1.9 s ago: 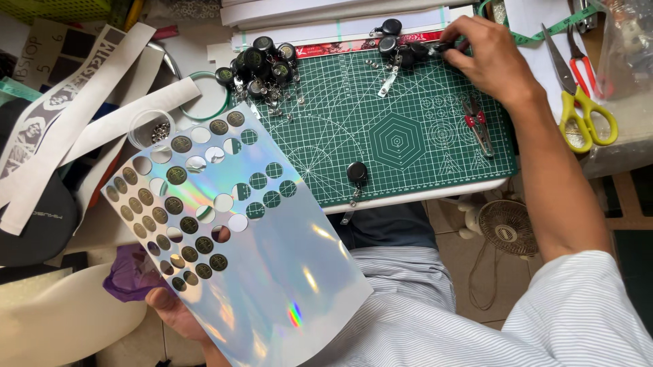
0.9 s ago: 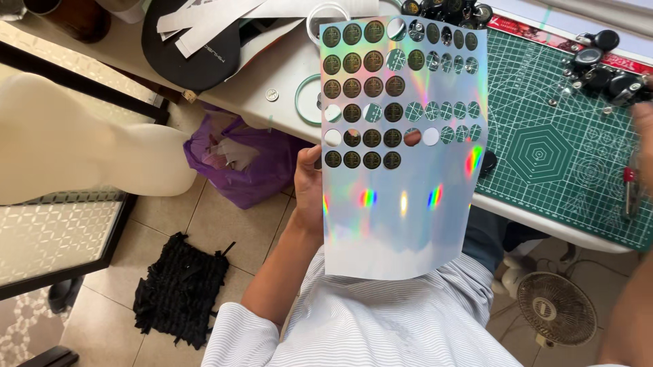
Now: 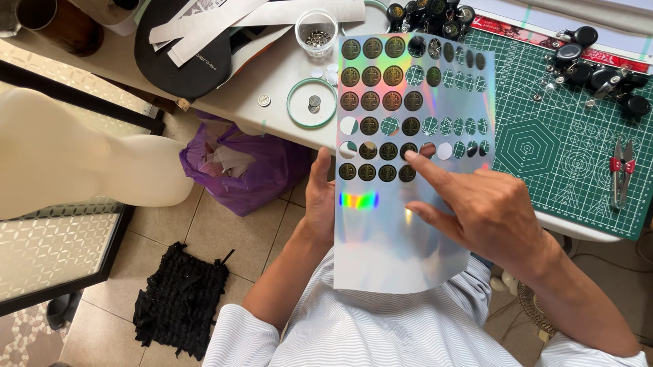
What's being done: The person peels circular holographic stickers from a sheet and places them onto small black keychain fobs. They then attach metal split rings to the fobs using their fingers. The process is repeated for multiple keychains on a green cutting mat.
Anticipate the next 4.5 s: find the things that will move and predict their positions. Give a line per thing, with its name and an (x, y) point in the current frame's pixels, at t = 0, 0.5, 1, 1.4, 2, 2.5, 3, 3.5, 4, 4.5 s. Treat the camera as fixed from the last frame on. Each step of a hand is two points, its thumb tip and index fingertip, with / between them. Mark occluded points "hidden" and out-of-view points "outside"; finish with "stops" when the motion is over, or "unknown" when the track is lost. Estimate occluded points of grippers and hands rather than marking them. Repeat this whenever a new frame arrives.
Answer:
holographic sticker sheet: (412, 161) (414, 170) (416, 167) (411, 164) (409, 163) (409, 167) (410, 168) (409, 170) (417, 181) (420, 189)
round black and gold sticker: (407, 173) (410, 180) (414, 181) (411, 177) (408, 176) (409, 180) (412, 180) (409, 185) (405, 191) (402, 201)
left hand: (321, 150)/(386, 152) (325, 156)/(391, 162) (330, 158)/(393, 164) (327, 156)/(390, 163) (326, 155)/(388, 162) (327, 161)/(390, 170) (331, 165)/(392, 176) (327, 170)/(390, 179) (310, 161)/(386, 165) (308, 162)/(385, 169)
right hand: (410, 209)/(412, 157) (413, 189)/(419, 134) (403, 213)/(403, 160) (397, 228)/(393, 182) (376, 225)/(370, 180) (361, 233)/(350, 186) (368, 231)/(363, 178) (375, 201)/(379, 144) (522, 153)/(544, 121) (503, 173)/(523, 128)

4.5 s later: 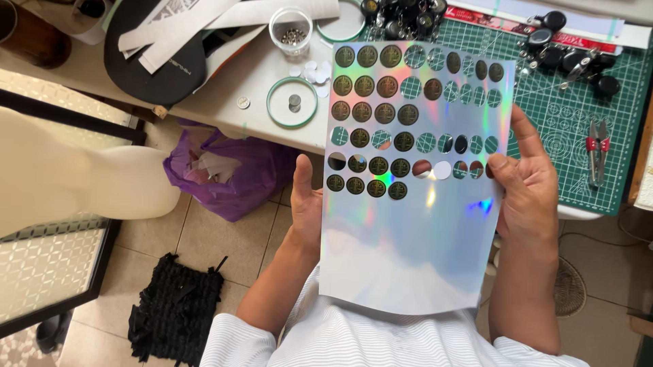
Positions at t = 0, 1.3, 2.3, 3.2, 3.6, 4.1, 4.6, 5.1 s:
holographic sticker sheet: (413, 177) (431, 179) (437, 182) (421, 168) (427, 170) (467, 173) (458, 171) (459, 165)
round black and gold sticker: (397, 191) (410, 188) (434, 185) (405, 179) (412, 191) (473, 201) (476, 205) (481, 198)
left hand: (298, 159)/(377, 160) (360, 177)/(387, 176) (375, 179)/(402, 182) (338, 174)/(375, 174) (357, 180)/(380, 191) (406, 188)/(431, 202) (413, 196)/(438, 208) (419, 204)/(445, 213)
right hand: (494, 154)/(509, 108) (501, 149)/(533, 102) (500, 145)/(532, 104) (491, 153)/(532, 115) (503, 156)/(559, 118) (452, 220)/(510, 193) (461, 215)/(535, 185) (477, 205)/(557, 195)

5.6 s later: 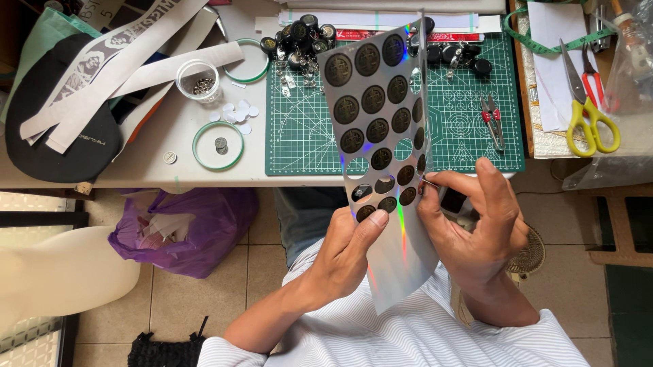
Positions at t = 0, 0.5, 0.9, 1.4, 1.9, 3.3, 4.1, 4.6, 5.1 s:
holographic sticker sheet: (393, 163) (389, 166) (387, 166) (384, 168) (384, 166) (376, 162) (200, 121) (156, 103) (103, 81)
round black and gold sticker: (425, 186) (430, 182) (433, 181) (436, 178) (437, 175) (435, 170) (464, 157) (479, 149) (447, 149)
left hand: (380, 213)/(403, 217) (373, 210)/(400, 218) (371, 208)/(399, 218) (370, 205)/(397, 209) (367, 202)/(393, 202) (361, 199)/(386, 205) (96, 131)/(96, 114) unknown
right hand: (425, 181)/(486, 158) (427, 182)/(501, 152) (430, 184)/(508, 153) (430, 181)/(527, 156) (435, 179)/(540, 156) (436, 177)/(552, 154) (499, 166)/(501, 163) (480, 166)/(479, 159) (447, 154)/(457, 150)

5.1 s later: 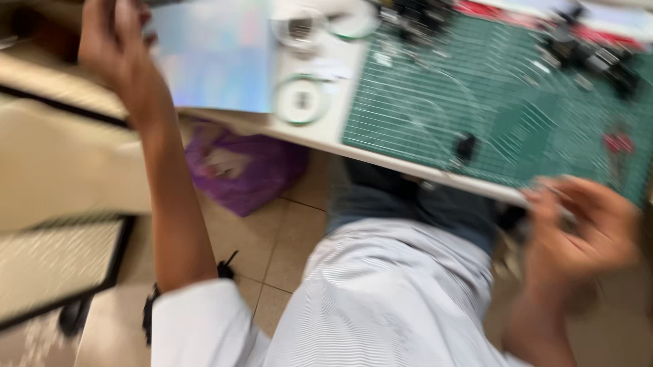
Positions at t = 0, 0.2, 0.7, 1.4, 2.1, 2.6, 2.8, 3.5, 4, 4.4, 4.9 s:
round black and gold sticker: (549, 186) (502, 186) (489, 200) (466, 174) (499, 183) (503, 184) (504, 179) (486, 181) stops
left hand: (154, 19)/(168, 0) (373, 156)/(383, 140) (468, 196)/(473, 196) (458, 171)/(459, 171) (493, 182)/(486, 173) (496, 186)/(501, 164) (506, 189)/(512, 153) (483, 178)/(488, 170) stops
right hand: (546, 191)/(562, 190) (501, 191)/(514, 196) (480, 202)/(488, 210) (493, 216)/(491, 212) (507, 197)/(523, 179) (503, 194)/(524, 180) (507, 186)/(537, 166) (507, 188)/(526, 162) (493, 190)/(533, 145) (491, 188)/(535, 138) (486, 189)/(534, 139)

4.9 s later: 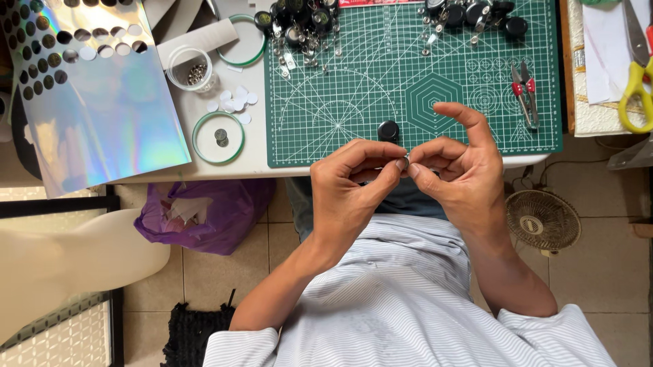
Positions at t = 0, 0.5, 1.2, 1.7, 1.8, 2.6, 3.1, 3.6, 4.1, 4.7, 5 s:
round black and gold sticker: (404, 163) (402, 163) (402, 164) (400, 163) (399, 162) (398, 163) (394, 162) (393, 163) (388, 160) stops
left hand: (399, 162)/(402, 150) (396, 162)/(399, 150) (396, 162)/(400, 152) (394, 162)/(397, 150) (394, 161)/(397, 150) (395, 163)/(396, 150) (394, 163)/(392, 149) (389, 164)/(392, 151) (380, 163)/(382, 147) stops

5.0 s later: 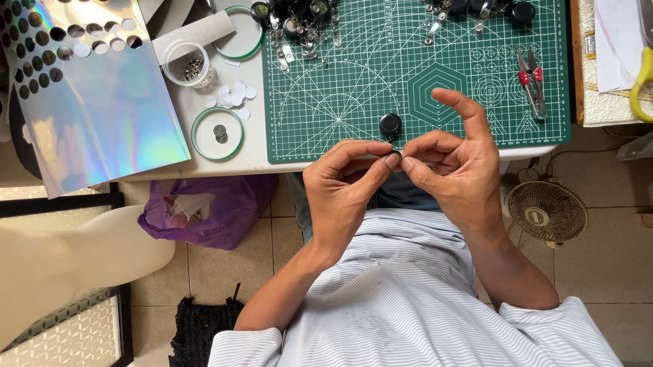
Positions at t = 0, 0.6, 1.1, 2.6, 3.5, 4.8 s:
right hand: (409, 159)/(438, 94) (405, 159)/(436, 94) (405, 160)/(434, 93) (404, 161)/(431, 95) (402, 163)/(433, 96) (395, 167)/(428, 104)

